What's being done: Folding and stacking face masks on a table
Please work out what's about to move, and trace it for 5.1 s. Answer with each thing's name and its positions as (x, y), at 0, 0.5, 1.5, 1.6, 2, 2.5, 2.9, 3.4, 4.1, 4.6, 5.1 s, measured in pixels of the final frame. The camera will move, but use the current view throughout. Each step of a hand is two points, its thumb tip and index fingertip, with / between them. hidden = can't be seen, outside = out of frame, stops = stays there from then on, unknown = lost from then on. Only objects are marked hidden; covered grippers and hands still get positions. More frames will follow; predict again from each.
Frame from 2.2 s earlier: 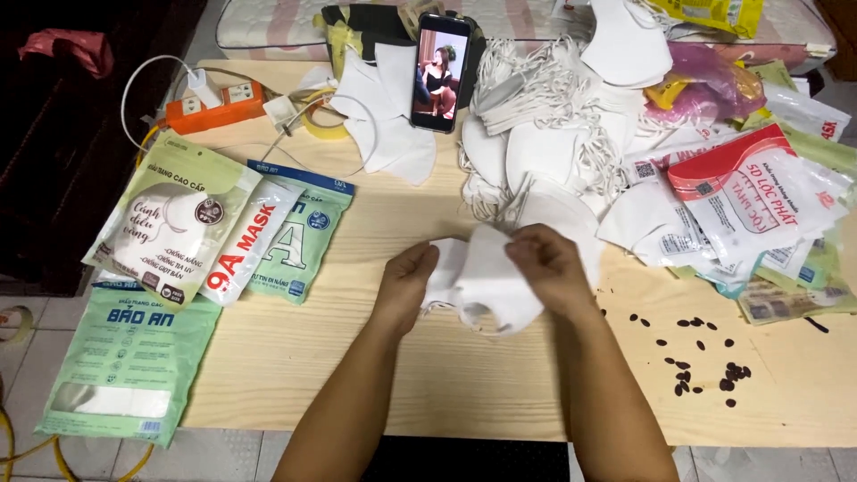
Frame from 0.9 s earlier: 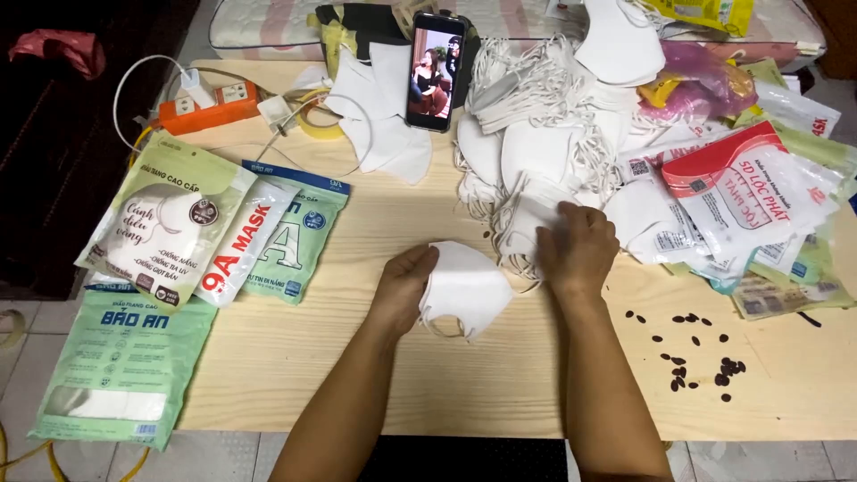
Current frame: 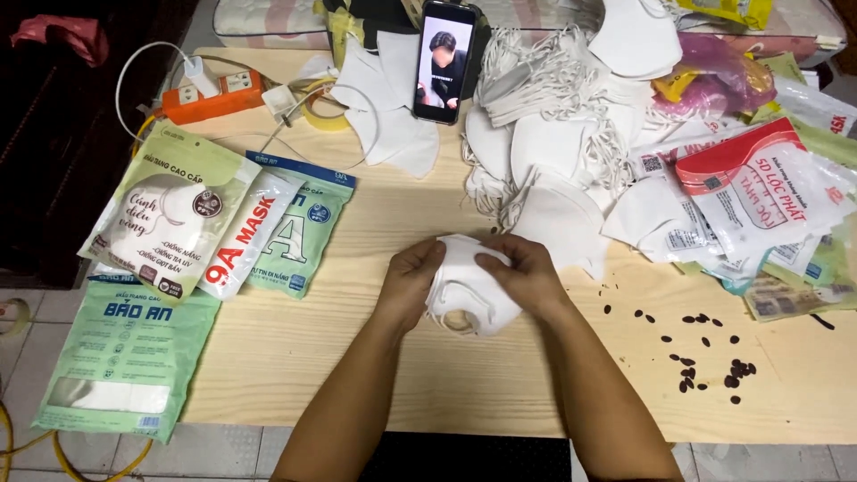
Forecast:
stack of white face masks: (469, 284) (473, 281) (471, 282) (469, 283) (467, 283) (470, 284) (468, 283) (456, 282) (468, 277) (467, 281) (450, 281)
white face mask: (557, 221) (555, 206) (477, 280) (475, 280) hidden hidden hidden hidden hidden hidden hidden
white face mask: hidden hidden (560, 217) (560, 217) (560, 217) (551, 210) (546, 208) (491, 272) hidden hidden hidden
white face mask: hidden hidden hidden hidden hidden hidden hidden (554, 202) (554, 202) (537, 220) (500, 274)
right hand: (475, 257)/(476, 245) (538, 221)/(547, 210) (484, 258)/(488, 246) (477, 256)/(480, 246) (472, 258)/(477, 249) (555, 223)/(585, 190) (562, 216)/(571, 211) (505, 242)/(510, 230) (507, 234)/(511, 227) (558, 219)/(568, 214) (515, 244)/(524, 225)

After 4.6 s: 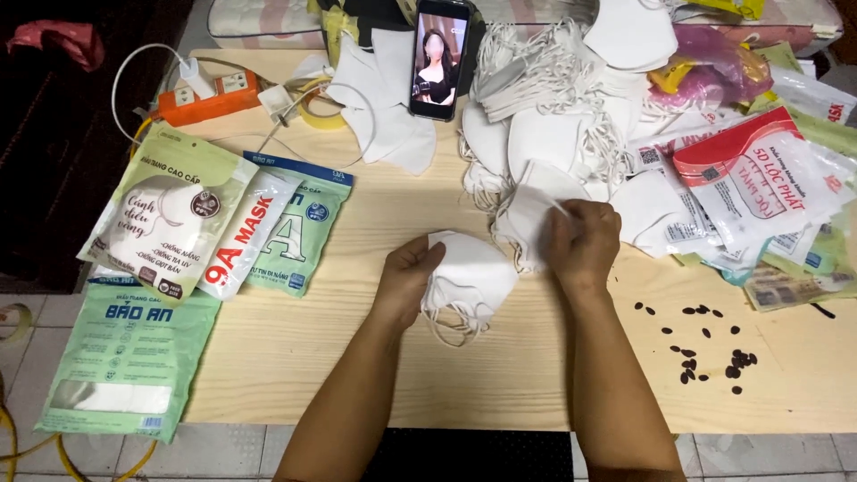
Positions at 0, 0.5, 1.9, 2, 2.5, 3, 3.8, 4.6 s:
stack of white face masks: (467, 277) (450, 277) (464, 283) (464, 283) (465, 284) (468, 287) (462, 289) (474, 295)
white face mask: (536, 214) (499, 268) (470, 280) (469, 280) (470, 282) (474, 285) (493, 296) (485, 297)
left hand: (444, 244)/(449, 236) (436, 241)/(440, 230) (441, 238)/(452, 240) (442, 238)/(452, 237) (447, 243)/(457, 242) (455, 245)/(463, 245) (450, 242)/(457, 237) (473, 260)/(471, 243)
right hand: (557, 213)/(566, 208) (514, 239)/(523, 219) (469, 257)/(473, 230) (468, 257)/(472, 237) (474, 256)/(477, 236) (475, 261)/(478, 238) (486, 262)/(484, 247) (479, 258)/(480, 248)

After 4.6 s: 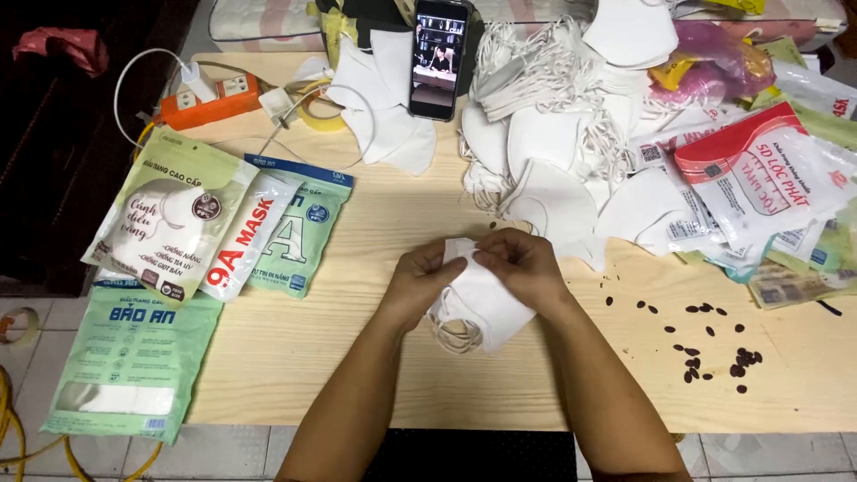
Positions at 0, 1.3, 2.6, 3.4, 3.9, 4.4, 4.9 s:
stack of white face masks: (474, 295) (464, 278) (464, 275) (465, 273) (467, 272) (466, 271) (458, 270)
white face mask: (485, 297) (481, 277) hidden hidden hidden hidden hidden
white face mask: (552, 205) (552, 205) (522, 220) (473, 269) hidden hidden hidden
white face mask: (636, 204) (636, 204) (636, 204) (636, 204) (647, 194) (620, 213) (520, 255)
left hand: (471, 260)/(470, 243) (442, 240)/(447, 228) (439, 244)/(440, 233) (446, 248)/(443, 234) (444, 246)/(439, 231) stops
right hand: (479, 258)/(480, 247) (492, 248)/(493, 239) (560, 210)/(564, 205) (481, 250)/(483, 241) (588, 227)/(602, 207) (602, 223)/(607, 211) (521, 236)/(522, 210)

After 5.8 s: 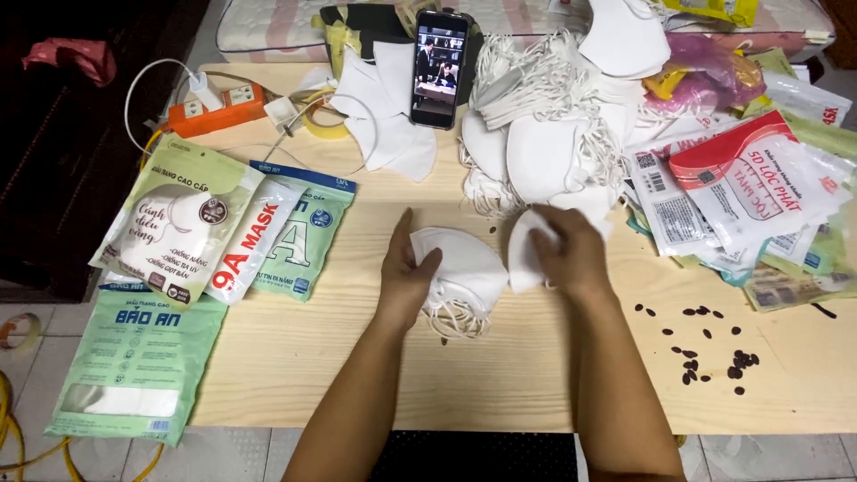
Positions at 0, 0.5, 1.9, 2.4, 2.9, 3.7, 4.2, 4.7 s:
white face mask: (529, 249) (498, 248) hidden hidden hidden hidden hidden hidden
small bunch of white face masks: (541, 157) (541, 157) (535, 156) (539, 150) (612, 123) (546, 215) (564, 210) (564, 210)
white face mask: hidden hidden hidden hidden hidden hidden (547, 214) (479, 256)
left hand: (438, 253)/(406, 213) (451, 254)/(448, 235) (436, 244)/(437, 257) (436, 246)/(438, 254) (435, 244)/(428, 263) (440, 247)/(440, 256) (432, 241)/(424, 227) (435, 247)/(444, 246)
right hand: (536, 233)/(536, 206) (519, 233)/(528, 202) (563, 202)/(551, 159) (565, 179)/(561, 141) (645, 153)/(647, 153) (570, 209)/(603, 171) (583, 202)/(591, 199) (512, 232)/(520, 224)

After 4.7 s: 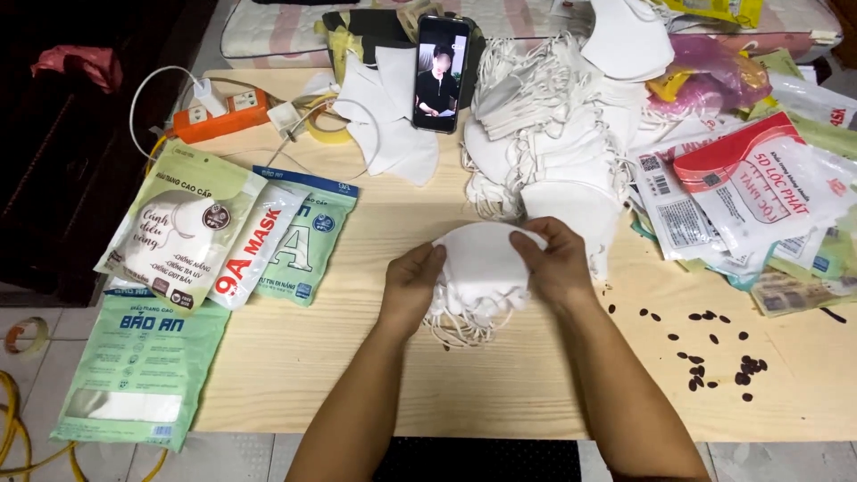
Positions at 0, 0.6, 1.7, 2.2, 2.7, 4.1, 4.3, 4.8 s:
white face mask: (482, 261) (477, 262) (516, 291) (491, 293) hidden hidden hidden hidden
white face mask: hidden hidden hidden hidden hidden (534, 243) (489, 278) hidden
left hand: (438, 251)/(447, 251) (437, 243)/(447, 242) (444, 249)/(447, 241) (454, 265)/(456, 257) (458, 263)/(460, 255) (437, 251)/(444, 245) (440, 249)/(447, 241) (447, 252)/(455, 252)
right hand: (515, 237)/(523, 228) (516, 241)/(513, 222) (519, 252)/(517, 245) (494, 264)/(495, 255) (504, 240)/(506, 233) (558, 232)/(565, 220) (504, 255)/(507, 246) (644, 315)/(637, 286)

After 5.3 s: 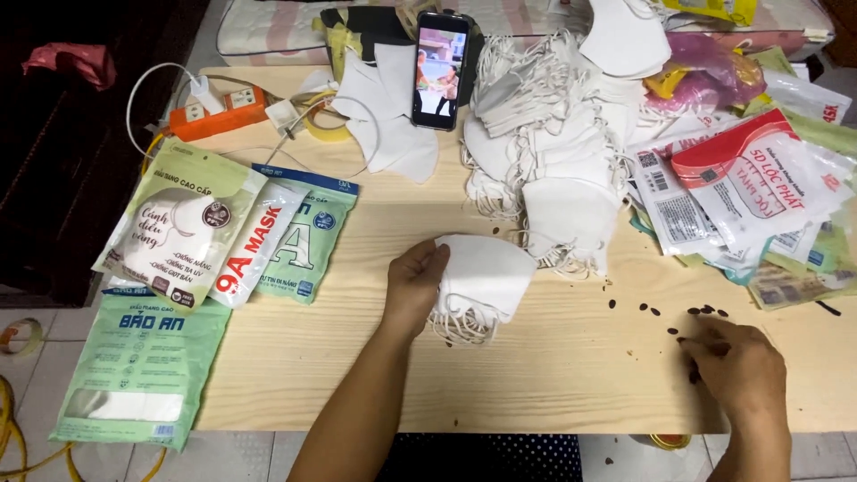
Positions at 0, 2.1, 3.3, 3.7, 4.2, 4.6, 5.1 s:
white face mask: hidden hidden (536, 229) (486, 275) hidden hidden hidden

